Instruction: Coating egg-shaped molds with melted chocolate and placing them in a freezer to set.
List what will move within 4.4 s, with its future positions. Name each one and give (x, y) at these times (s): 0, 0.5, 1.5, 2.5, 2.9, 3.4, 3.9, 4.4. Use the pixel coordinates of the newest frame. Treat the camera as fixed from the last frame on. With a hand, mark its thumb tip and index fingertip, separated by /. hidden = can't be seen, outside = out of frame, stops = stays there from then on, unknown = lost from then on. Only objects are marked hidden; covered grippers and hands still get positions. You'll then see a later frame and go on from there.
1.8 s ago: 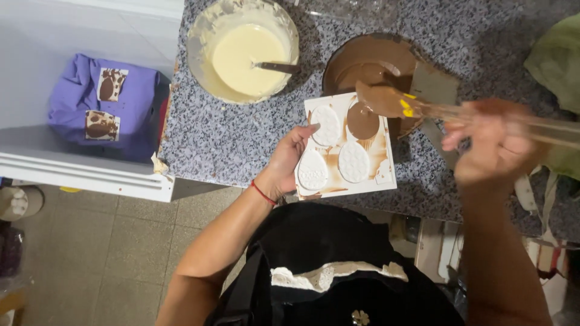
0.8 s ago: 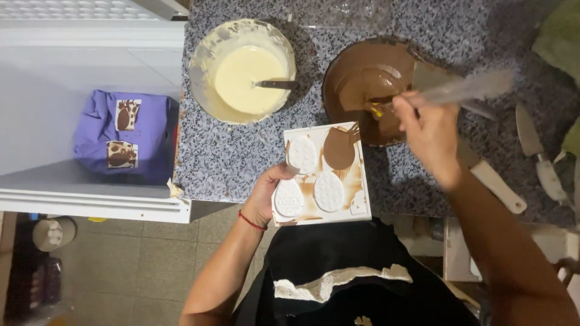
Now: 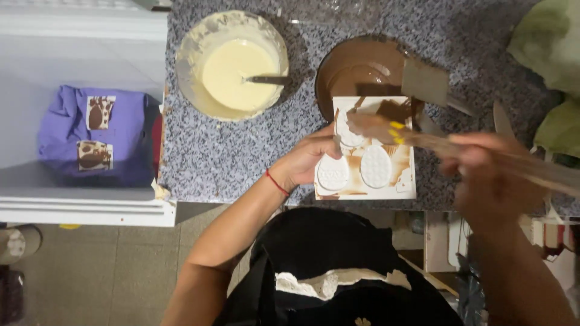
white four-cavity egg mold: (370, 148) (356, 168) (373, 142) (364, 132) (349, 176) (363, 156) (370, 153) (364, 134)
clear-handled yellow spatula: (462, 152) (454, 73) (467, 143) (451, 122) (421, 90) (452, 119) (471, 118) (474, 107)
left hand: (338, 157)/(358, 121) (326, 176)/(349, 136) (341, 155)/(367, 117) (331, 151)/(348, 107) (315, 182)/(334, 146) (328, 163)/(349, 128) (335, 157)/(357, 120) (331, 145)/(348, 106)
right hand: (487, 144)/(460, 153) (417, 73)/(416, 81) (500, 135)/(481, 131) (471, 115)/(453, 122) (389, 90)/(387, 102) (475, 101)/(449, 119) (484, 106)/(462, 124) (508, 95)/(479, 113)

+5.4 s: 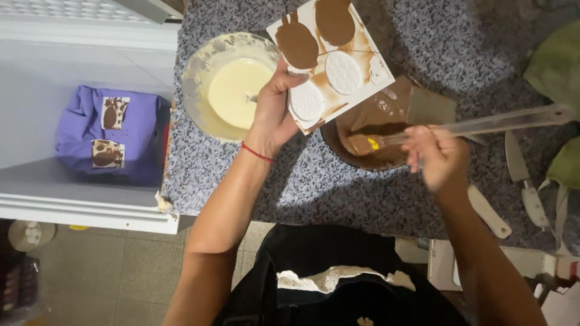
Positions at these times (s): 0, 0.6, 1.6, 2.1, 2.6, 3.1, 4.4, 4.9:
white four-cavity egg mold: (329, 60) (350, 73) (325, 58) (348, 70) (359, 86) (362, 78) (345, 80) (328, 59)
clear-handled yellow spatula: (453, 129) (471, 111) (439, 119) (490, 111) (471, 115) (471, 97) (478, 124) (436, 132)
left hand: (305, 79)/(302, 40) (323, 71)/(330, 49) (295, 60)/(299, 36) (320, 75)/(329, 54) (330, 83)/(338, 63) (329, 83)/(339, 65) (313, 79)/(323, 53) (301, 66)/(299, 42)
right hand: (422, 129)/(407, 137) (500, 114)/(483, 112) (399, 128)/(391, 134) (515, 126)/(519, 137) (507, 106)/(479, 112) (504, 93)/(485, 90) (479, 107)/(467, 104) (412, 126)/(409, 121)

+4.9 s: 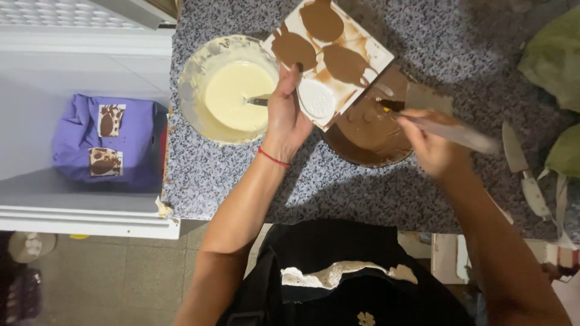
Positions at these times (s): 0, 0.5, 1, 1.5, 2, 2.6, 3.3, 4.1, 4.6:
white four-cavity egg mold: (325, 59) (337, 53) (352, 58) (325, 49) (326, 51) (358, 60) (367, 65) (370, 72) (367, 66)
clear-handled yellow spatula: (435, 128) (469, 119) (457, 145) (446, 162) (449, 105) (449, 105) (448, 101) (467, 100) (489, 126)
left hand: (298, 67)/(296, 44) (311, 64)/(307, 40) (326, 63)/(324, 41) (302, 55)/(301, 43) (293, 52)/(300, 33) (326, 60)/(319, 48) (328, 67)/(338, 55) (328, 64)/(358, 56) (324, 62)/(356, 54)
right hand: (411, 122)/(408, 118) (477, 117)/(473, 125) (453, 141)/(440, 152) (436, 168)/(449, 177) (421, 119)/(404, 125) (486, 103)/(468, 97) (496, 93)/(472, 111) (480, 96)/(463, 93) (510, 117)/(495, 117)

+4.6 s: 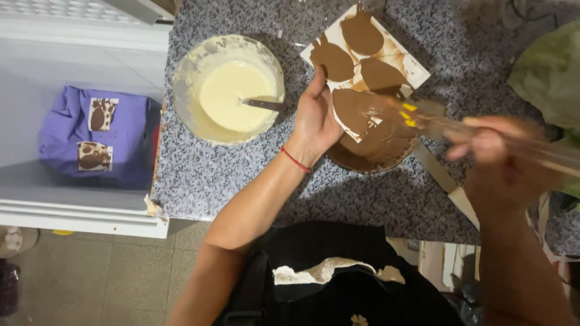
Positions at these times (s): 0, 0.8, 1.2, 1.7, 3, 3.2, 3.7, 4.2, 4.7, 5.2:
white four-cavity egg mold: (362, 73) (354, 81) (346, 75) (368, 70) (379, 110) (373, 112) (362, 125) (349, 139) (379, 139) (377, 146)
clear-handled yellow spatula: (476, 138) (509, 188) (427, 203) (433, 193) stops
wide metal scraper: (427, 117) (427, 117) (427, 117) (421, 117) (417, 122) (417, 129) (415, 95) (416, 98) (443, 136) (398, 97)
left hand: (321, 67)/(353, 61) (310, 71)/(341, 63) (293, 64)/(329, 53) (297, 62)/(354, 65) (332, 80)/(364, 76) (332, 98)/(348, 98) (322, 122)/(330, 126) (307, 135)/(322, 140) (316, 100)/(361, 116) (314, 106)/(363, 119)
right hand: (497, 130)/(483, 129) (514, 160)/(497, 156) (397, 180)/(401, 161) (441, 138)/(447, 119) (474, 100)/(469, 108) (474, 110)/(471, 114) (459, 93)/(463, 93) (447, 115)/(448, 120) (472, 122)/(477, 143) (430, 91)/(447, 96)

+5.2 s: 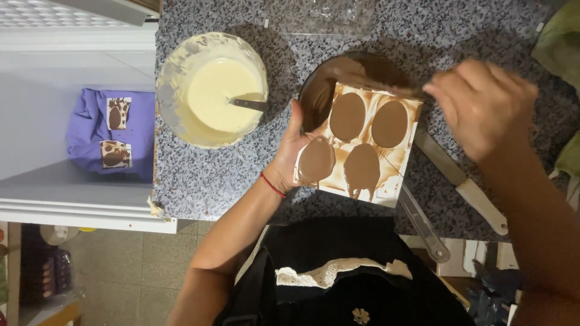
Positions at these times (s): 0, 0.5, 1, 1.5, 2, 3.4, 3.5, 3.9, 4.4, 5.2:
white four-cavity egg mold: (363, 142) (353, 123) (350, 90) (346, 83) (353, 60) (318, 86) (315, 94) (313, 98) (325, 106) (320, 105)
wide metal scraper: (385, 87) (447, 91) (465, 44) (441, 50) (358, 109) (388, 61) (396, 60) (424, 92) (338, 120) (402, 69)
left hand: (294, 102)/(348, 113) (291, 93)/(334, 93) (286, 76)/(337, 68) (294, 71)/(334, 61) (311, 59)/(335, 63) (283, 87)/(310, 81) (278, 91)/(304, 84) (277, 96)/(304, 89) (288, 102)/(307, 101) (284, 101)/(310, 96)
right hand: (420, 78)/(440, 82) (472, 103)/(483, 109) (433, 111)/(442, 116) (468, 103)/(459, 130) (400, 143)/(403, 142) (422, 100)/(428, 98) (430, 98)/(436, 99) (455, 119)/(473, 146) (390, 140)/(401, 141) (436, 104)/(446, 112)

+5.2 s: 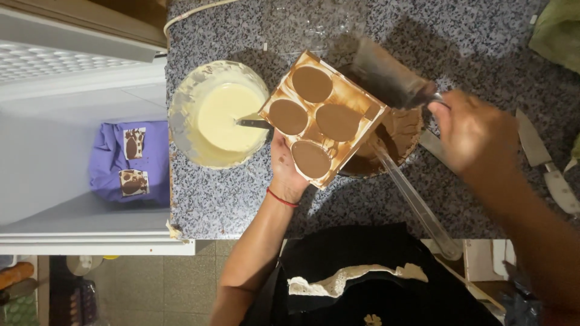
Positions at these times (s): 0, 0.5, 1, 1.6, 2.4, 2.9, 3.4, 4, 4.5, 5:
white four-cavity egg mold: (321, 119) (316, 101) (327, 93) (310, 103) (325, 109) (347, 129) (318, 144) (166, 225) (135, 230) (94, 199)
wide metal scraper: (396, 77) (425, 99) (369, 132) (411, 100) (429, 77) (387, 67) (402, 74) (284, 107) hidden hidden
left hand: (286, 119)/(310, 112) (282, 106)/(303, 99) (292, 95)/(312, 90) (279, 105)/(300, 97) (285, 108)/(312, 100) (308, 120)/(335, 120) (273, 138)/(309, 129) (123, 255)/(144, 230) (97, 261)/(117, 230) (55, 222)/(74, 195)
right hand: (434, 107)/(444, 113) (459, 130)/(481, 154) (421, 152)/(428, 156) (441, 126)/(452, 149) (464, 119)/(474, 122) (445, 89)/(464, 108) (434, 98)/(459, 113) (309, 121)/(307, 109) unknown

